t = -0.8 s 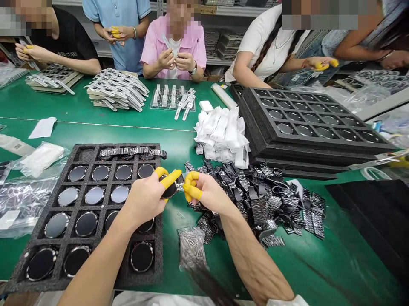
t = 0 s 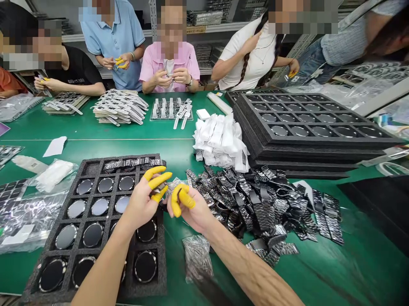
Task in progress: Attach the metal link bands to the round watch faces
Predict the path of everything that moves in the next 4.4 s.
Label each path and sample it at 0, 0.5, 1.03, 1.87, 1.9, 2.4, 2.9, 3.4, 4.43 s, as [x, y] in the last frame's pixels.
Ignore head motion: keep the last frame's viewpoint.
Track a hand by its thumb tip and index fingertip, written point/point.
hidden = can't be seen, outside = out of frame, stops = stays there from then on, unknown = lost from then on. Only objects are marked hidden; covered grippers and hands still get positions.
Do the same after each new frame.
black watch with link band: [160, 190] [171, 193] [171, 194] [173, 193] [171, 194] [181, 192] [85, 144] [105, 162] [107, 165]
left hand: [162, 189]/[171, 177] [156, 197]/[180, 183] [170, 197]/[182, 184] [170, 191]/[179, 181] [168, 189]/[176, 180] [183, 194]/[181, 180] [94, 148]/[93, 141] [97, 165]/[99, 157] [102, 168]/[108, 160]
right hand: [181, 192]/[175, 200] [170, 200]/[171, 209] [174, 191]/[175, 201] [176, 191]/[176, 203] [177, 192]/[176, 204] [187, 188]/[187, 179] [196, 192]/[196, 187] [203, 190]/[194, 191] [206, 190]/[200, 194]

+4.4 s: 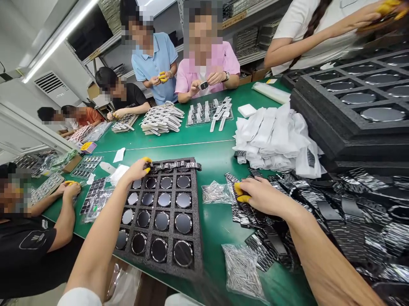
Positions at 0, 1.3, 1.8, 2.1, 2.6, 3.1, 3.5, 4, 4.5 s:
black metal link band: hidden [206, 187] [216, 187] [220, 191] [220, 191] [220, 191] [221, 192] [217, 191] [209, 209]
left hand: [149, 170]/[153, 164] [217, 189]/[212, 192] [216, 190]/[223, 192] [218, 194]/[227, 193] [220, 191]/[221, 199] [219, 191]/[219, 197] [221, 192]/[221, 197] [220, 190]/[218, 194] [217, 201]/[223, 210]
right hand: [252, 197]/[243, 199] [227, 236]/[220, 236] [227, 191]/[230, 191] [227, 193]/[235, 194] [223, 198]/[230, 190] [226, 197]/[229, 190] [224, 194]/[231, 188] [220, 194]/[230, 189] [219, 209]/[217, 193]

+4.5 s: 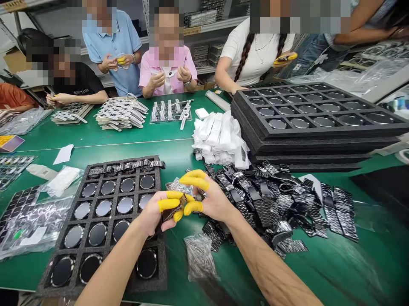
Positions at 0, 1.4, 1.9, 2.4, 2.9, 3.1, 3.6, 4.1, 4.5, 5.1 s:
round black watch face: [147, 183] [148, 178] [170, 194] [168, 190] [165, 198] [165, 199] [157, 191] [173, 200] [142, 186] [153, 190]
black metal link band: [173, 210] [189, 212] [176, 204] [176, 219] [178, 217] [178, 217] [184, 216] [189, 201] [156, 190] [164, 181]
left hand: [180, 200]/[185, 207] [154, 178]/[152, 177] [164, 197]/[182, 184] [165, 198]/[182, 184] [172, 202]/[182, 191] [173, 202]/[182, 191] [162, 185]/[157, 183] [185, 202]/[179, 190] [164, 181]/[162, 183] [172, 193]/[168, 181]
right hand: [182, 208]/[180, 191] [191, 184]/[187, 192] [171, 200]/[173, 211] [175, 193]/[178, 203] [173, 195]/[174, 204] [173, 195]/[175, 205] [173, 199]/[169, 202] [187, 184]/[187, 183] [201, 249]/[202, 251] [193, 224]/[200, 226]

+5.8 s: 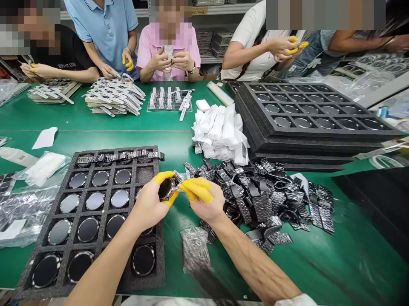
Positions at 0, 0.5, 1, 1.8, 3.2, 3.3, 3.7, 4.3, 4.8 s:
round black watch face: [167, 188] [166, 188] [168, 191] [165, 186] [168, 192] [169, 191] [166, 185] [146, 174] [146, 174]
black metal link band: [175, 181] [175, 181] [176, 186] [167, 205] hidden hidden [178, 196] [153, 174] [148, 172]
left hand: [176, 193]/[175, 175] [175, 192]/[174, 174] [180, 200]/[180, 184] [180, 191]/[175, 180] [172, 192]/[183, 182] [173, 193]/[183, 182] [170, 188]/[171, 166] [133, 181]/[145, 174] [160, 183]/[166, 172]
right hand: [183, 188]/[179, 188] [182, 185]/[179, 186] [181, 193]/[175, 175] [186, 182]/[182, 179] [175, 187]/[173, 193] [175, 187]/[173, 194] [179, 185]/[170, 179] [159, 179]/[149, 173] [191, 179]/[193, 173]

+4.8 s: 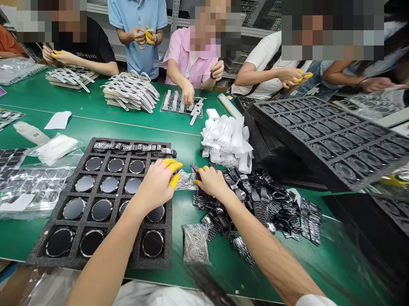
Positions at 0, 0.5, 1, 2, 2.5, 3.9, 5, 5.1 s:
black metal link band: hidden [197, 165] [204, 172] [192, 184] [190, 183] [194, 174] [211, 183] [210, 183]
left hand: [175, 175]/[181, 166] [183, 181]/[189, 178] [206, 197]/[205, 175] [204, 181]/[193, 181] [199, 174]/[196, 176] [199, 171]/[194, 175] [135, 170]/[134, 169] [134, 171]/[132, 170]
right hand: [197, 179]/[200, 173] [197, 166]/[201, 164] [204, 174]/[207, 171] [201, 234]/[203, 238] [212, 181]/[211, 180] [202, 167]/[203, 168] [232, 167]/[218, 173] [234, 164]/[217, 172]

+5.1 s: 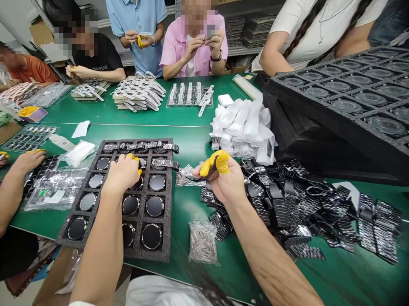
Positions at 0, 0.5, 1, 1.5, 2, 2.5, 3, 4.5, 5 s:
round black watch face: [140, 162] [137, 156] [178, 173] [178, 174] [176, 178] [175, 179] [175, 180] [160, 167] [142, 161]
black metal link band: [201, 177] [196, 185] [185, 183] [182, 187] [181, 192] [181, 194] [181, 194] [172, 182] [155, 168]
left hand: [136, 169]/[136, 168] [141, 158]/[139, 156] [168, 177]/[187, 165] [166, 178]/[188, 166] [177, 182]/[192, 167] [181, 183]/[192, 171] [181, 184]/[192, 171] [176, 169]/[166, 162] [155, 154]/[158, 159]
right hand: [222, 155]/[211, 165] [204, 159]/[198, 169] [175, 180]/[178, 189] [176, 180]/[177, 187] [183, 172]/[184, 182] [181, 175]/[183, 184] [181, 176]/[182, 185] [181, 175]/[181, 176] unknown

